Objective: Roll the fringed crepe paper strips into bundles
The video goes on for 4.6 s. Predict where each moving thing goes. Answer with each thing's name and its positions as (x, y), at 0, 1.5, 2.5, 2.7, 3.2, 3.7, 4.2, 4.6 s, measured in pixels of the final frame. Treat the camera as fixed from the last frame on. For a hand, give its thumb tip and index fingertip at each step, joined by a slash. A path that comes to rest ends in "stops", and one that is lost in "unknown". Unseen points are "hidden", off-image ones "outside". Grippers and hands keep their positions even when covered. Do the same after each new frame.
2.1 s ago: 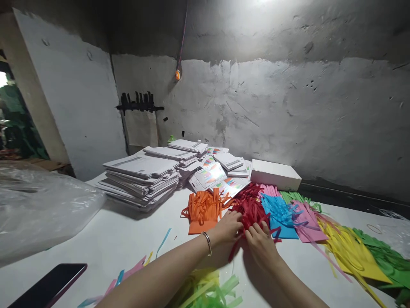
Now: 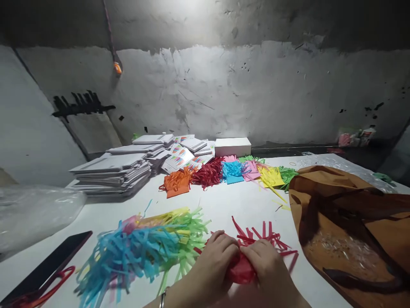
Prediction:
red fringed crepe paper sheet: (242, 265) (258, 289) (256, 293) (258, 295) (256, 292) (255, 289) (254, 295) (256, 300)
left hand: (231, 267)/(238, 261) outside outside (243, 295)/(240, 302) (240, 264)/(238, 276) (246, 279)/(247, 273) (241, 284)/(237, 295) (240, 275)/(236, 287)

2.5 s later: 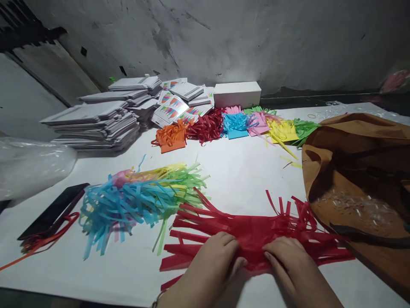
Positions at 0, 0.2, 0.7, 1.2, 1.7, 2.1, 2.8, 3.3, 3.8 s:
red fringed crepe paper sheet: (252, 243) (254, 244) (253, 242) (252, 241) (250, 245) (252, 247) (247, 249) (250, 250) (245, 251)
left hand: (240, 257)/(241, 257) (239, 243)/(235, 248) (238, 218)/(234, 226) (243, 232)/(244, 227) (237, 234)/(233, 242) (237, 226)/(232, 235) (239, 239)/(237, 246) (233, 230)/(231, 236) (237, 239)/(237, 243)
right hand: (271, 252)/(263, 255) (269, 238)/(264, 245) (271, 217)/(265, 219) (267, 241)/(254, 235) (268, 236)/(265, 246) (269, 232)/(262, 231) (267, 248)/(256, 250) (267, 229)/(267, 239) (251, 239)/(250, 250)

